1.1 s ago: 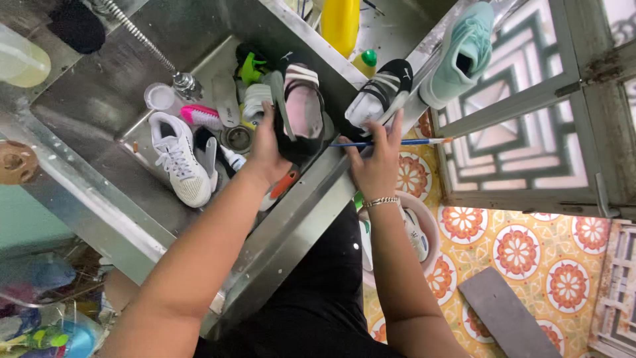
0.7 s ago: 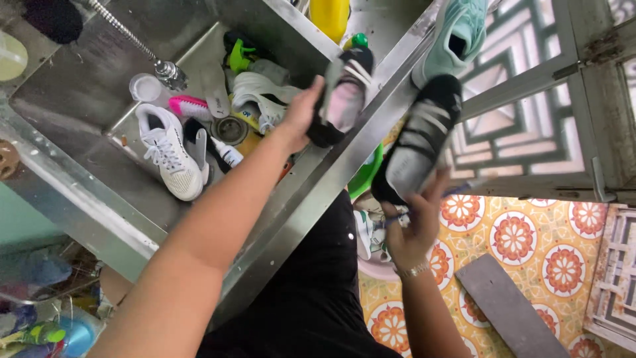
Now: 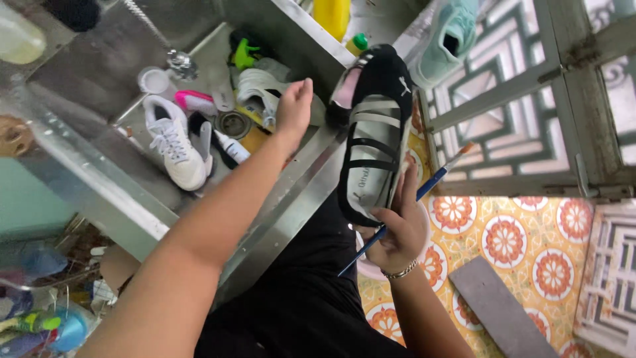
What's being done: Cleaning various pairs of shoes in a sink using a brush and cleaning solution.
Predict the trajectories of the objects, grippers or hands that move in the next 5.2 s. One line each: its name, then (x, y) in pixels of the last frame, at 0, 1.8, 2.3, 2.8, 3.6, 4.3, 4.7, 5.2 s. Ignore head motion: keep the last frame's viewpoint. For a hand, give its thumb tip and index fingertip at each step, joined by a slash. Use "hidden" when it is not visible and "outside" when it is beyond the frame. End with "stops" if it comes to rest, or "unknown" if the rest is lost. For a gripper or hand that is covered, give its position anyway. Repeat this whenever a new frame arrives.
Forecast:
black strapped flat shoe: (376, 134) (85, 237) (84, 235) (58, 231) (74, 224) (83, 226) (40, 234) (135, 277)
blue paintbrush with orange bristles: (407, 209) hidden hidden (117, 3) (112, 162) (106, 170) (81, 126) (172, 188)
light grey insole: (370, 164) (132, 211) (133, 213) (114, 207) (129, 212) (134, 213) (107, 214) (188, 256)
left hand: (308, 80)/(313, 86) (120, 220)/(54, 227) (89, 231)/(64, 228) (62, 231)/(38, 221) (42, 222)/(38, 206) (44, 221)/(55, 195) (25, 236)/(11, 223) (111, 262)/(135, 240)

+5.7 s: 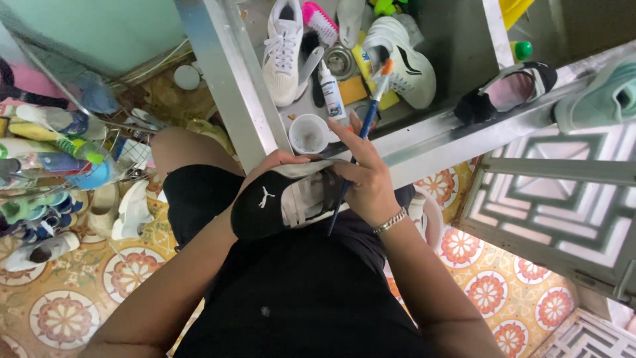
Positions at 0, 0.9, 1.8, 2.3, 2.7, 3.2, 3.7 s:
black strapped flat shoe: (293, 197) (224, 132) (254, 60) (307, 13) (306, 14) (302, 22) (302, 25)
blue paintbrush with orange bristles: (360, 144) (438, 58) (424, 2) outside outside outside outside
light grey insole: (310, 196) (360, 65) (353, 54) stops
left hand: (295, 182)/(308, 161) (265, 137)/(249, 109) (281, 93)/(251, 39) (287, 14)/(314, 8) (283, 11)/(308, 7) (282, 16)/(302, 14) (281, 14)/(305, 9)
right hand: (328, 175)/(333, 169) (412, 73)/(413, 67) outside outside unknown

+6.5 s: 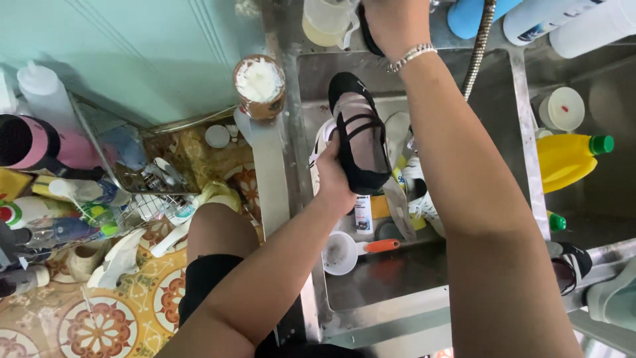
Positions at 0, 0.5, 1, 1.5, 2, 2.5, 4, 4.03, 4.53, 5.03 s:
black strapped flat shoe: (359, 133) (362, 132) (362, 128) (373, 131) (363, 139) (370, 141) (374, 147) (373, 145) stops
blue paintbrush with orange bristles: hidden hidden hidden (484, 218) (412, 203) (404, 221) (412, 203) (413, 208) (434, 223) (439, 222)
left hand: (337, 135)/(360, 125) (339, 133)/(361, 125) (341, 131)/(364, 122) (350, 124)/(365, 127) (335, 123)/(353, 112) (344, 125)/(362, 122) (351, 117)/(389, 124) (350, 116)/(391, 121) (346, 118)/(387, 116) (337, 118)/(361, 117)

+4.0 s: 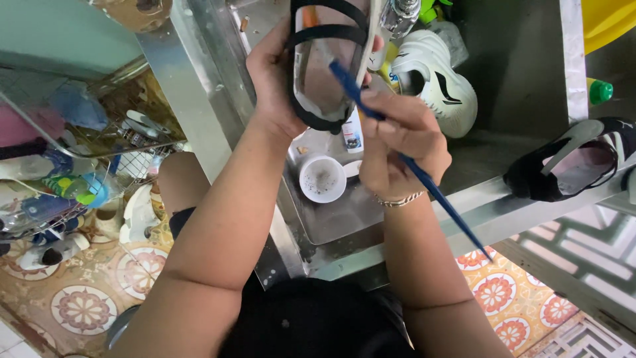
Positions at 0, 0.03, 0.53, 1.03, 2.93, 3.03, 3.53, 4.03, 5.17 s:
black strapped flat shoe: (331, 52) (328, 50) (325, 49) (330, 49) (236, 187) (232, 196) (249, 238) (252, 260) (272, 216)
blue paintbrush with orange bristles: (390, 131) (392, 139) (425, 156) (432, 153) hidden outside (402, 270) outside (374, 269)
left hand: (283, 10)/(347, 6) (280, 9)/(348, 0) (272, 14)/outside (274, 18)/(311, 6) (255, 194)/(205, 173) (232, 207)/(199, 189) (223, 240)/(210, 223) (257, 265)/(207, 256) (257, 223)/(241, 214)
right hand: (375, 114)/(400, 129) (370, 117)/(395, 133) (385, 123)/(416, 129) (383, 127)/(415, 135) outside outside (372, 239)/(402, 251) (366, 310)/(398, 333) (351, 240)/(367, 258)

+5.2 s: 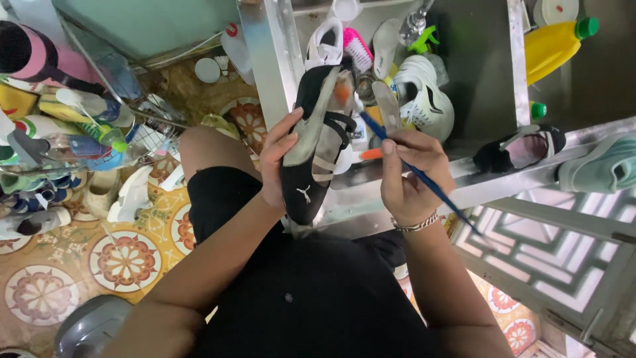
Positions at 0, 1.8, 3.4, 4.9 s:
black strapped flat shoe: (316, 144) (301, 110) (310, 103) (312, 112)
blue paintbrush with orange bristles: (407, 162) hidden (400, 103) hidden
left hand: (301, 152)/(294, 137) (282, 113)/(287, 99) (300, 112)/(285, 93) (298, 118)/(289, 100)

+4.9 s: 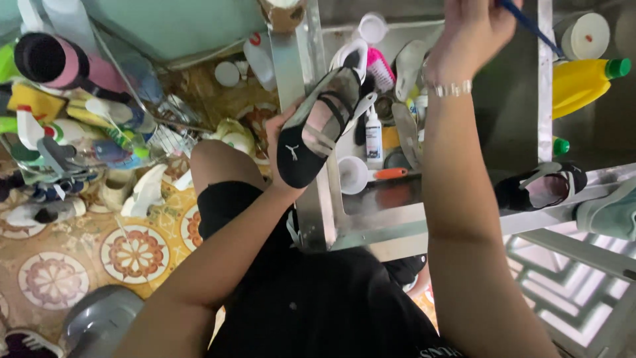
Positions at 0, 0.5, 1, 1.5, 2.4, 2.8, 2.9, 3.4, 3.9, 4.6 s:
black strapped flat shoe: (318, 126) (313, 126) (313, 124) (316, 131) (317, 140) (317, 133) (314, 129) (315, 131) (317, 136) (318, 137)
blue paintbrush with orange bristles: hidden (413, 133) (421, 142) (382, 83) hidden hidden hidden hidden (424, 86) (400, 77)
left hand: (303, 131)/(296, 112) (316, 129)/(292, 112) (302, 129)/(289, 110) (329, 145)/(298, 118) (305, 143)/(300, 124) (319, 141)/(300, 119) (304, 136)/(295, 116) (313, 135)/(298, 115) (329, 144)/(300, 121) (330, 140)/(300, 121)

